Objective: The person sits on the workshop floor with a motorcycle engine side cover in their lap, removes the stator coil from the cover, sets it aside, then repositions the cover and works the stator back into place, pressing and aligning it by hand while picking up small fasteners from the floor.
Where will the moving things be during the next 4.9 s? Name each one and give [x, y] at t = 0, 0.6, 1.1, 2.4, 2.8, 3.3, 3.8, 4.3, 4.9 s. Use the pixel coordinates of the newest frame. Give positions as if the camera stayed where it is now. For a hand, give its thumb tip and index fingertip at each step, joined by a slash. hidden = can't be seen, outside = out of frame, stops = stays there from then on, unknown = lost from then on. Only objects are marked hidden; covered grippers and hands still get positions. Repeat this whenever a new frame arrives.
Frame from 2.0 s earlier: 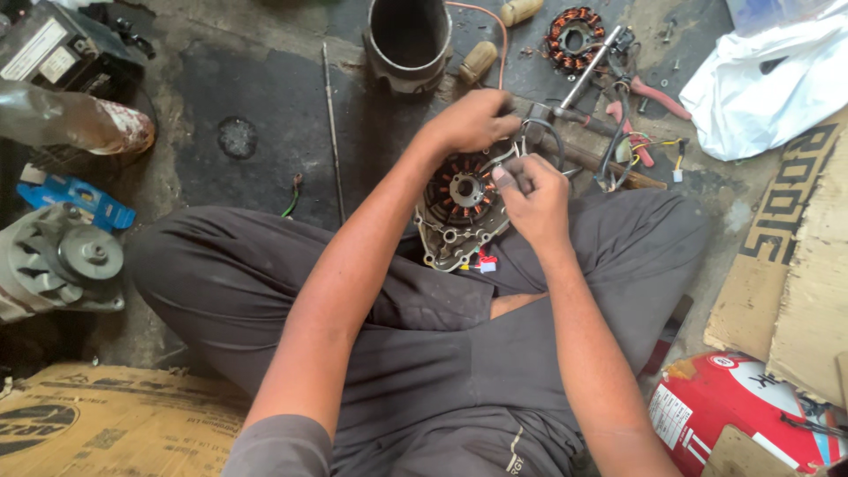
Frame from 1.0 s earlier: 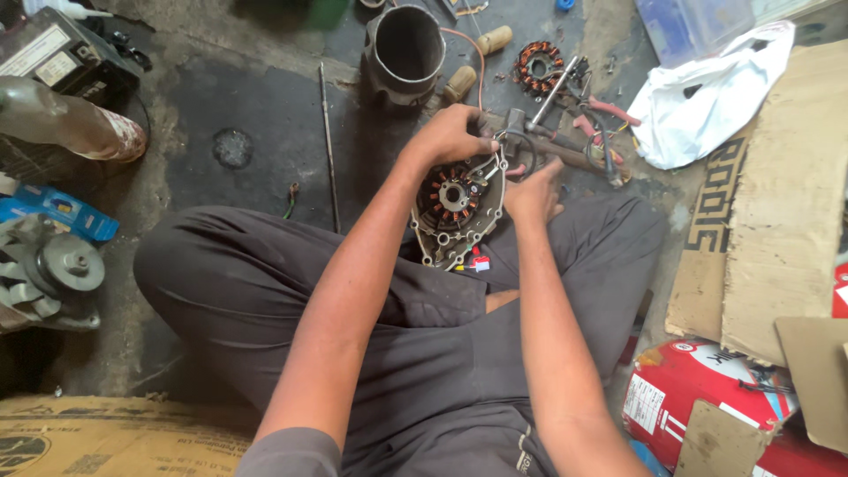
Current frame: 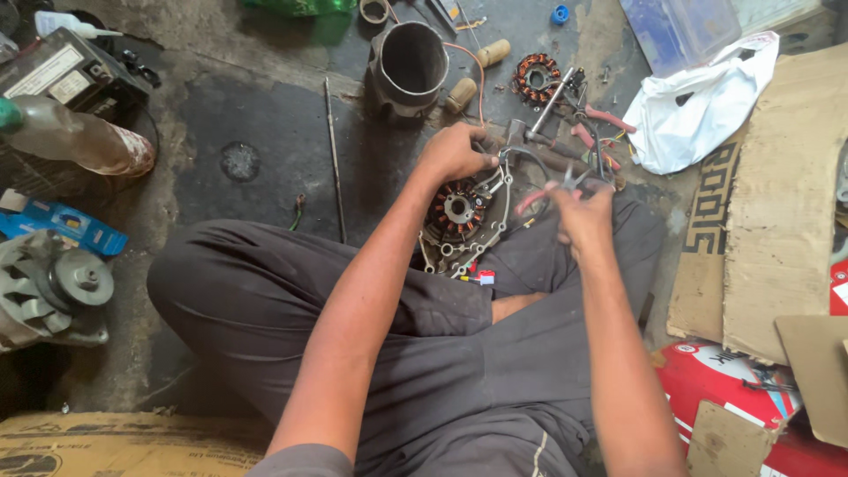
long-nose pliers with pink-red handles: [559, 191] [681, 120] [553, 157] [532, 186] [544, 165] [537, 186] [530, 189] [541, 184] [533, 166]
left hand: [496, 164]/[489, 148] [501, 169]/[494, 153] [506, 170]/[490, 156] [498, 172]/[492, 158] [497, 172]/[494, 158] [494, 175]/[488, 164] [494, 177]/[485, 165] [496, 178]/[490, 163] [497, 180]/[493, 160]
right hand: [556, 183]/[579, 184] [713, 133]/[678, 118] [577, 189]/[578, 181] [538, 201]/[535, 209] [572, 182]/[562, 177] [555, 200]/[546, 191] [545, 205]/[537, 194] [564, 198]/[562, 194] [534, 171]/[561, 165]

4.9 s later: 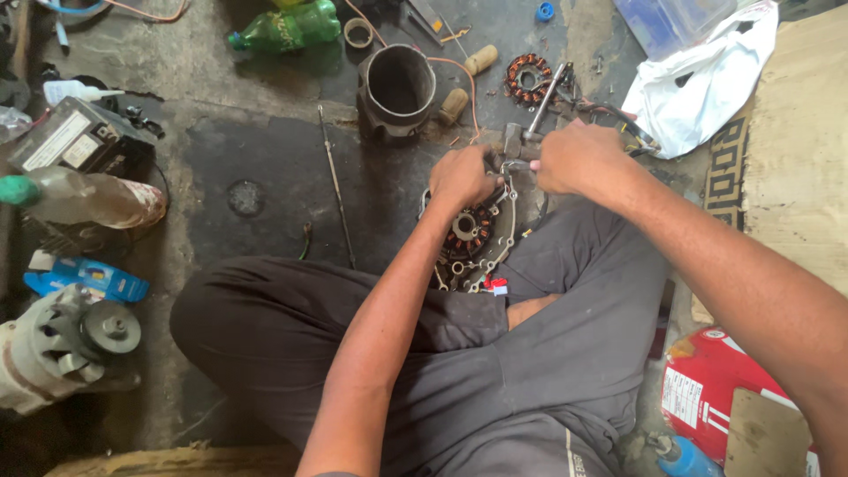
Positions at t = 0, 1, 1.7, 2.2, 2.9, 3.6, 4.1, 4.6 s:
long-nose pliers with pink-red handles: [534, 166] [523, 167] [527, 172] [522, 174] [547, 200] [538, 186] [540, 184] [545, 190]
left hand: [499, 183]/[493, 164] [500, 182]/[498, 162] [500, 180]/[495, 160] [495, 181]/[467, 142] [492, 169]/[483, 164] [495, 186]/[491, 172] stops
right hand: [536, 171]/[563, 161] [540, 177]/[550, 162] [546, 188]/[560, 183] [526, 176]/[538, 187] [568, 220]/[563, 213] [561, 202]/[560, 198] [564, 196]/[565, 194] [572, 207]/[567, 201]

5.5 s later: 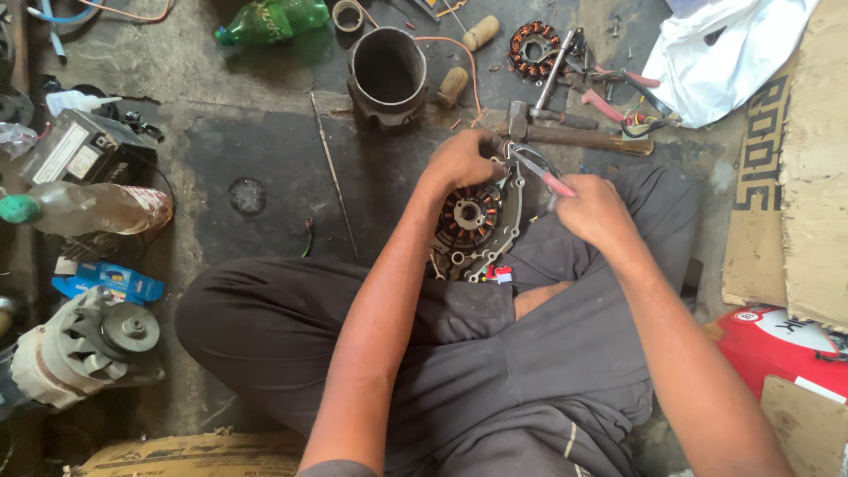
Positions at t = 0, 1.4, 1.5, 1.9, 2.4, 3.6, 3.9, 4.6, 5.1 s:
engine side cover with stator coil and wiring: [474, 221] [455, 215] [455, 216] [458, 216] [459, 218] [463, 213] [464, 211] [466, 207] [472, 207]
long-nose pliers with pink-red handles: [550, 180] [577, 280] [577, 280] [577, 280] hidden hidden hidden hidden hidden
left hand: [502, 174]/[499, 152] [496, 187]/[482, 180] [496, 193]/[484, 183] [482, 215]/[472, 187] [479, 192]/[469, 169] [492, 192]/[486, 171] [486, 194]/[487, 170] [485, 198]/[479, 169] [487, 192]/[477, 172]
right hand: [563, 197]/[556, 188] [504, 174]/[501, 147] [502, 174]/[501, 152] [505, 171]/[504, 153] [502, 193]/[499, 165] [505, 191]/[508, 170] [504, 191]/[507, 169] [498, 186]/[500, 168] [501, 189]/[500, 166]

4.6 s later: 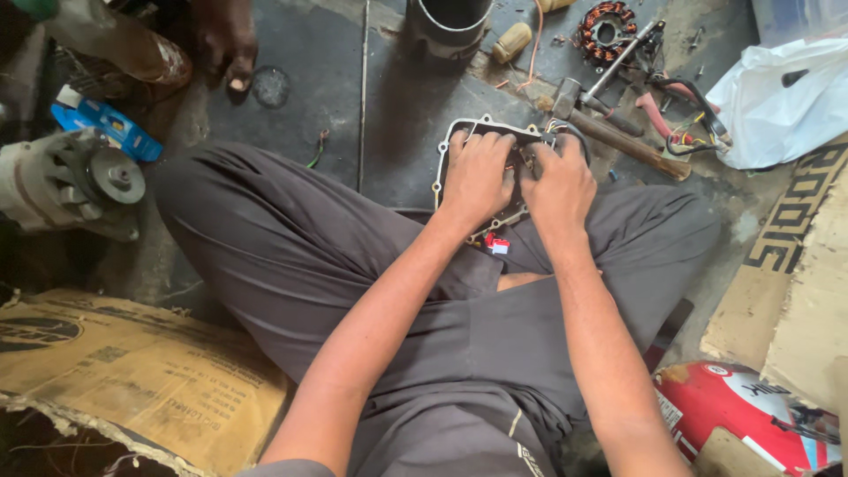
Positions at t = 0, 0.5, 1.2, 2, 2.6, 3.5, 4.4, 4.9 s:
left hand: [508, 173]/[512, 141] [512, 167]/[510, 144] [513, 157]/[508, 152] [510, 150]/[508, 143] [502, 146]/[504, 135] [510, 140]/[507, 133] [524, 149]/[512, 138] [521, 159]/[519, 132]
right hand: [525, 165]/[533, 148] [526, 170]/[533, 146] [536, 162]/[566, 130] [521, 164]/[557, 123] [515, 169]/[541, 128] [514, 143]/[532, 121] [533, 163]/[549, 133] [544, 160]/[562, 134]

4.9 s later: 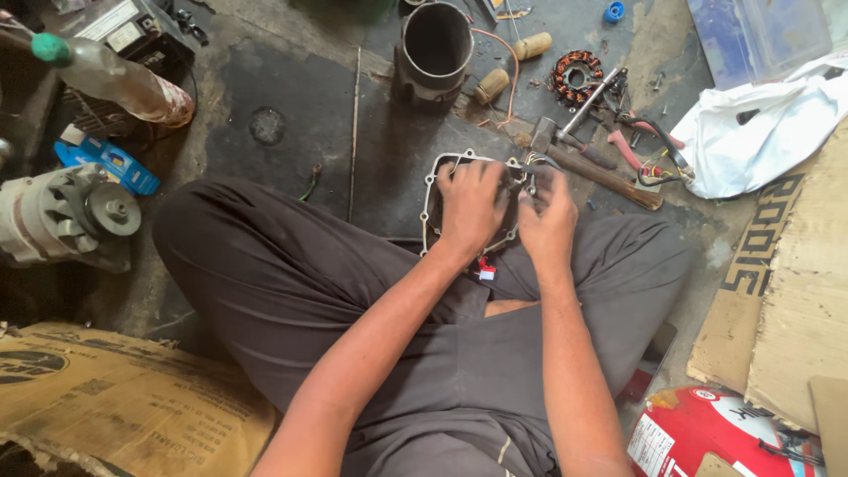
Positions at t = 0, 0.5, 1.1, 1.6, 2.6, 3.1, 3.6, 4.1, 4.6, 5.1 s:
left hand: [503, 193]/[500, 168] [493, 188]/[500, 170] [513, 185]/[510, 168] [506, 202]/[504, 185] [491, 198]/[500, 170] [496, 190]/[493, 187] [500, 190]/[495, 181] [514, 195]/[503, 175] [505, 205]/[509, 183] [516, 200]/[504, 174]
right hand: [525, 194]/[540, 170] [519, 197]/[522, 183] [516, 196]/[522, 183] [520, 184]/[535, 152] [506, 202]/[521, 181] [511, 196]/[529, 180] [510, 195]/[519, 169] [524, 197]/[548, 170] [522, 182]/[544, 169] [524, 192]/[539, 172]

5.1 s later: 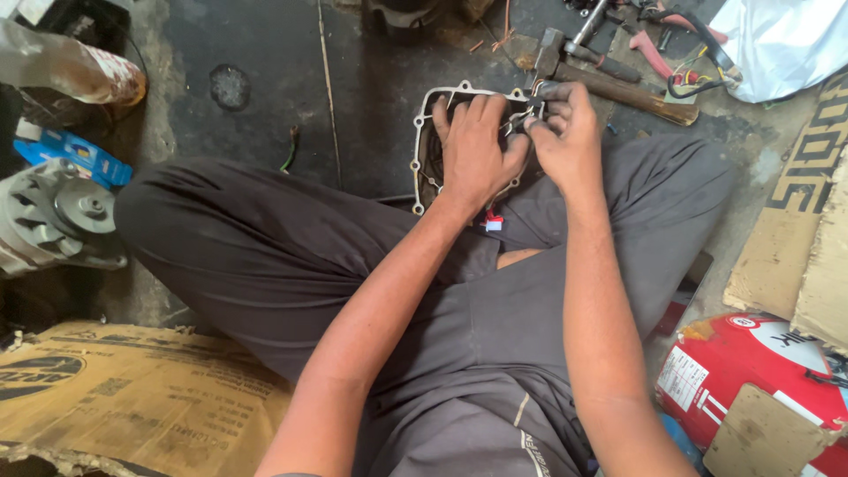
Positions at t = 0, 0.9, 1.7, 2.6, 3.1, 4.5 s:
left hand: [520, 134]/[503, 104] [518, 128]/[515, 121] [485, 142]/[513, 120] [503, 136]/[519, 104] [511, 137]/[508, 102] [492, 123]/[495, 85]
right hand: [530, 122]/[545, 96] [536, 114]/[548, 100] [526, 138]/[530, 115] [532, 114]/[554, 96] [522, 141]/[536, 111] [510, 138]/[528, 117]

